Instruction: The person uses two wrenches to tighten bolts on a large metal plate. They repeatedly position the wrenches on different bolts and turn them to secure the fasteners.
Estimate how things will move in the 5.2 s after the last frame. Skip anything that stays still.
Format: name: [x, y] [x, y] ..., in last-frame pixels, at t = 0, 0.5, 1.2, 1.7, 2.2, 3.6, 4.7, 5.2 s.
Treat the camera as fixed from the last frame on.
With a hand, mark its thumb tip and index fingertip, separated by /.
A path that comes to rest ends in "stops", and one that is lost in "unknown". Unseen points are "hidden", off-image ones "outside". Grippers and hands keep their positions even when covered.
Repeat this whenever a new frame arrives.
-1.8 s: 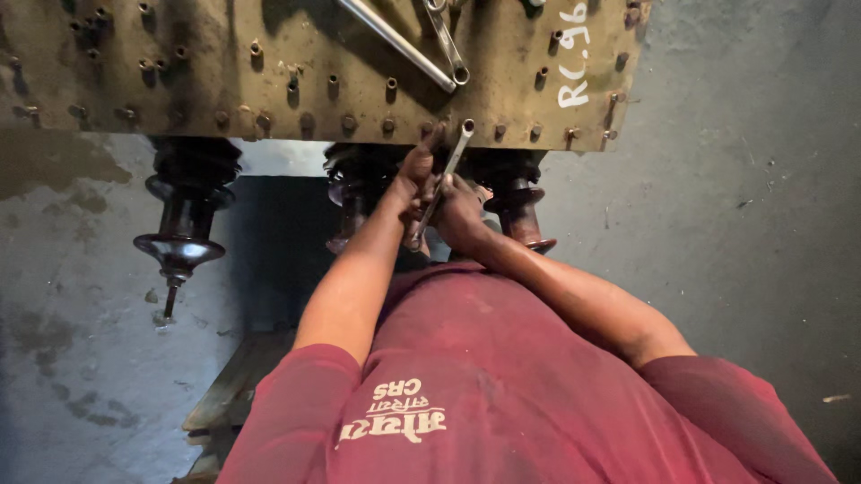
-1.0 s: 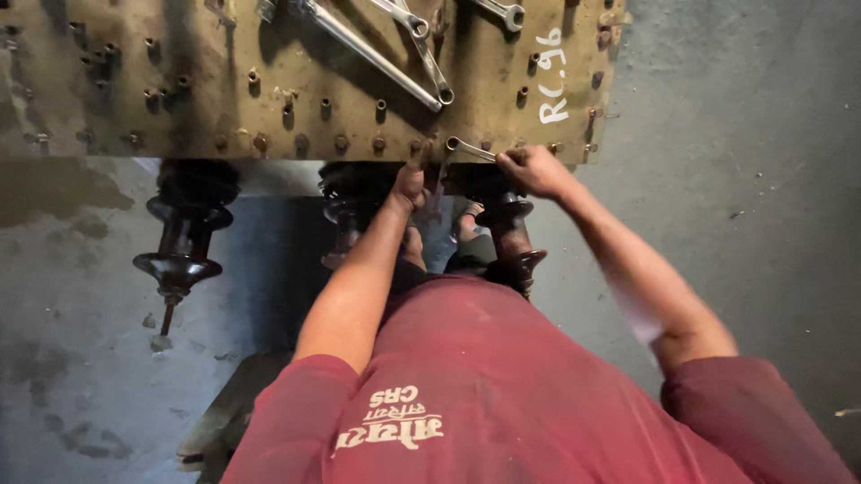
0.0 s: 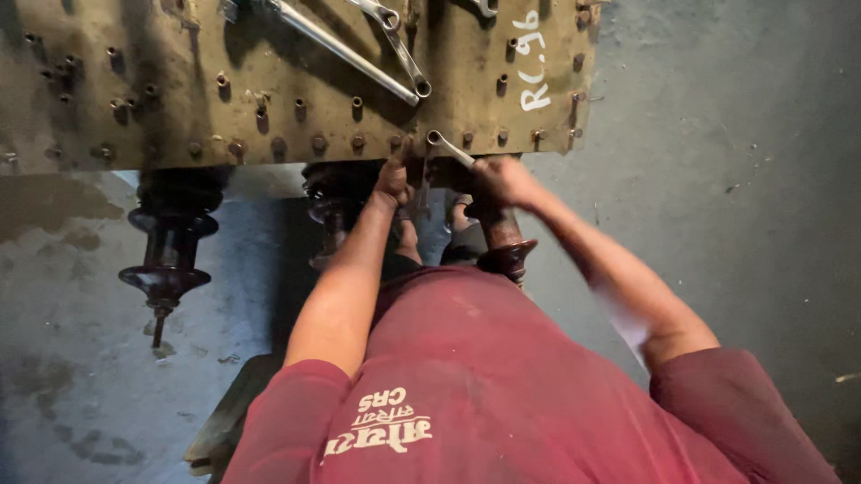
long silver double-ring wrench: [470, 163] [451, 186] [480, 152] [443, 195] [460, 183] [475, 143] [405, 189] [471, 140]
steel open-ended wrench: [422, 188] [419, 193] [419, 195] [417, 195] [416, 194] [413, 173] hidden [416, 179]
left hand: [412, 127]/[435, 134] [411, 134]/[443, 139] [415, 127]/[439, 133] [412, 132]/[438, 131] [413, 134]/[441, 138] [419, 140]/[432, 123] [413, 114]/[439, 110] [408, 116]/[436, 120]
right hand: [461, 181]/[469, 169] [450, 180]/[449, 206] [483, 154]/[493, 160] [444, 187]/[439, 208] [453, 179]/[455, 194] [479, 143]/[480, 144] [409, 163]/[390, 177] [477, 140]/[480, 144]

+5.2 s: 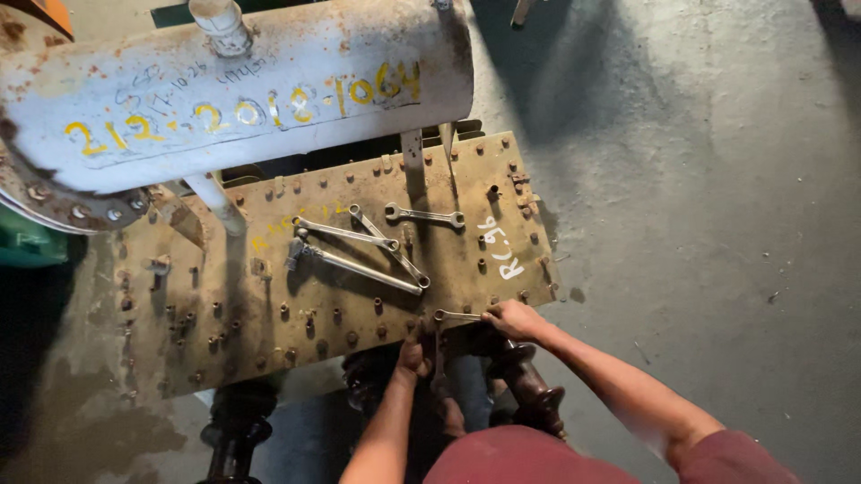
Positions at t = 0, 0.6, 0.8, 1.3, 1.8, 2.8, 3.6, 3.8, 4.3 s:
long silver double-ring wrench: [476, 317] [454, 355] [442, 363] [436, 360] [474, 319] [466, 350] [444, 358] [474, 328] [464, 348]
right hand: [480, 317]/[486, 319] [449, 351]/[441, 367] [435, 348]/[423, 366] [429, 350]/[419, 364] [470, 316]/[469, 306] [464, 346]/[463, 367] [437, 352]/[430, 372] [473, 327]/[485, 333] [461, 341]/[466, 366]

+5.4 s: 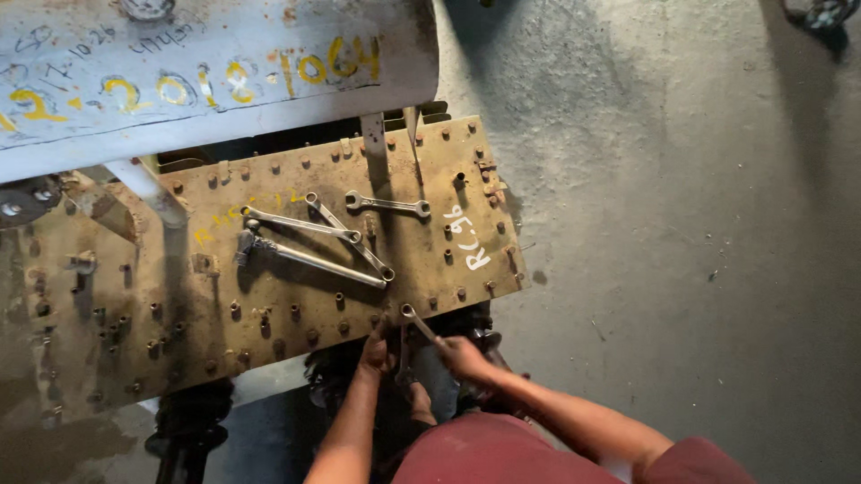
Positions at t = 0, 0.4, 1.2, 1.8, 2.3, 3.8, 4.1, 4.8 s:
long silver double-ring wrench: [436, 342] [417, 351] [444, 309] [443, 325] [419, 347] [413, 355] [443, 313] [364, 295]
left hand: [387, 310]/[407, 304] [386, 307]/[408, 302] [390, 303]/[417, 308] [387, 308]/[411, 300] [387, 307]/[407, 302] [389, 303]/[412, 303] [392, 307]/[409, 299] [381, 300]/[396, 290]
right hand: [427, 333]/[433, 355] [415, 343]/[401, 361] [452, 313]/[459, 318] [447, 324]/[453, 333] [416, 343]/[409, 362] [410, 340]/[400, 366] [444, 313]/[446, 319] [370, 296]/[377, 290]

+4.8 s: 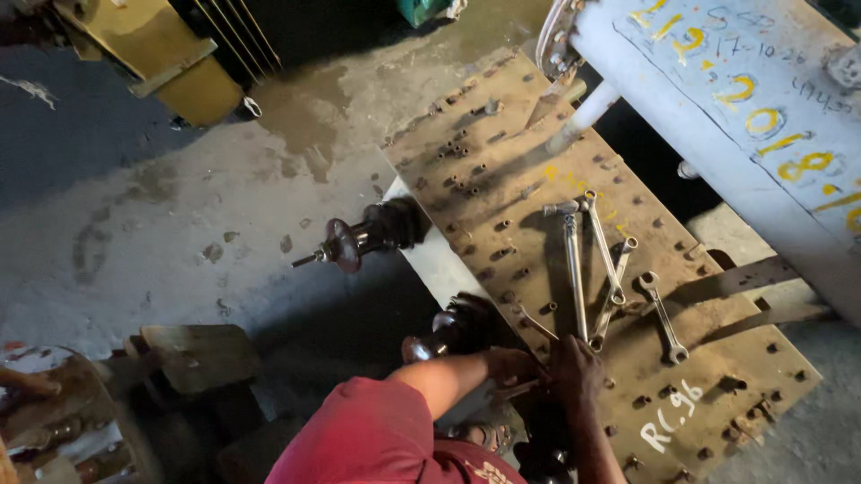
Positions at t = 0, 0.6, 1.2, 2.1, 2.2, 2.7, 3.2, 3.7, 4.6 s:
long silver double-ring wrench: [552, 337] [530, 349] [522, 359] [521, 356] stops
steel open-ended wrench: [519, 387] [531, 403] [543, 418] [528, 422] stops
left hand: [556, 357]/[569, 366] [554, 366]/[562, 371] [558, 407]/[564, 407] [544, 419]/[552, 412] [544, 419]/[552, 411] [547, 408]/[554, 397] [545, 400]/[551, 387] [544, 398]/[556, 385] [544, 398]/[557, 382]
right hand: [554, 344]/[562, 348] [539, 353]/[545, 342] [537, 363]/[542, 342] [531, 364]/[542, 348] [532, 365]/[542, 348] [533, 359]/[542, 343] [528, 352]/[541, 347] [536, 360]/[545, 347] [534, 360]/[543, 345]

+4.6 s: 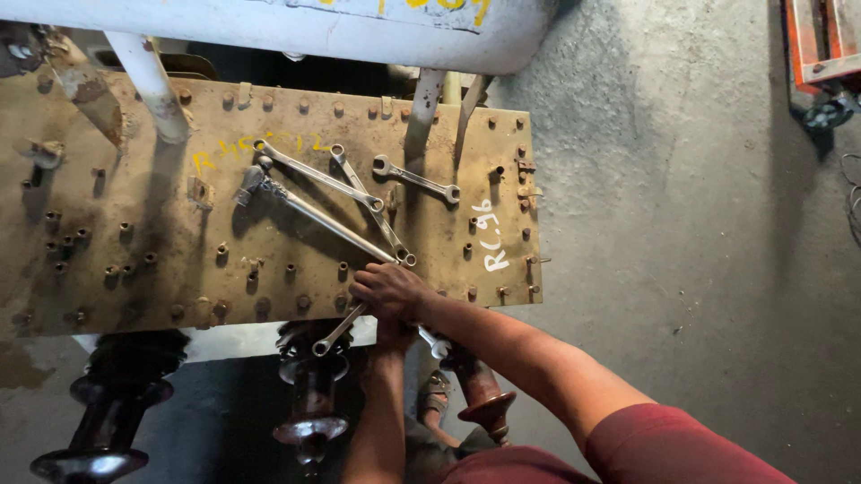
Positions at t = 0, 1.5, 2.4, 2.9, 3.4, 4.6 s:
long silver double-ring wrench: [355, 313] [351, 317] [357, 321] [355, 324] [353, 323] [565, 414]
steel open-ended wrench: [421, 331] [421, 334] [423, 341] [426, 342] [399, 384] [415, 416]
left hand: [415, 308]/[410, 288] [419, 306]/[414, 284] [424, 310]/[412, 290] [428, 315]/[417, 303] [392, 344]/[385, 348] [423, 386]/[417, 383]
right hand: [370, 308]/[362, 292] [367, 308]/[361, 295] [364, 316]/[360, 299] [361, 319]/[363, 301] [355, 321]/[363, 304] [572, 417]/[560, 424]

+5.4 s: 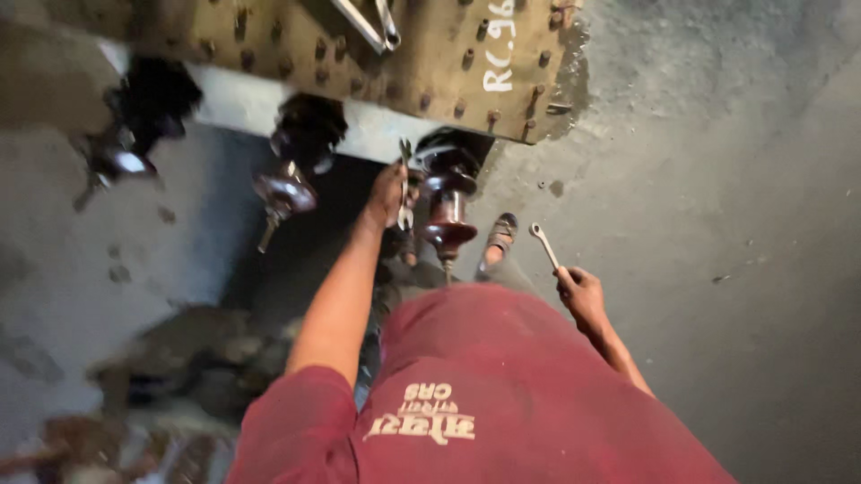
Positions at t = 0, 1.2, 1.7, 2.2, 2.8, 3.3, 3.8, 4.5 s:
long silver double-ring wrench: [556, 265] [521, 143] [459, 163] [421, 165] [410, 172] [411, 166] [434, 157] [447, 146]
steel open-ended wrench: [405, 186] [427, 157] [426, 151] [409, 166] [400, 187] [399, 181] [397, 160] [406, 153]
left hand: [408, 161]/[418, 159] [422, 123]/[432, 113] [424, 93]/[422, 95] [418, 104]/[415, 99] [406, 106]/[408, 108] [402, 99]/[407, 105] [390, 100]/[390, 98] [401, 96]/[402, 105]
right hand: [560, 269]/[555, 278] [528, 145]/[525, 155] [453, 160]/[454, 166] [419, 156]/[414, 165] [406, 156]/[401, 189] [397, 149]/[409, 184] [428, 131]/[432, 158] [453, 155]/[461, 172]

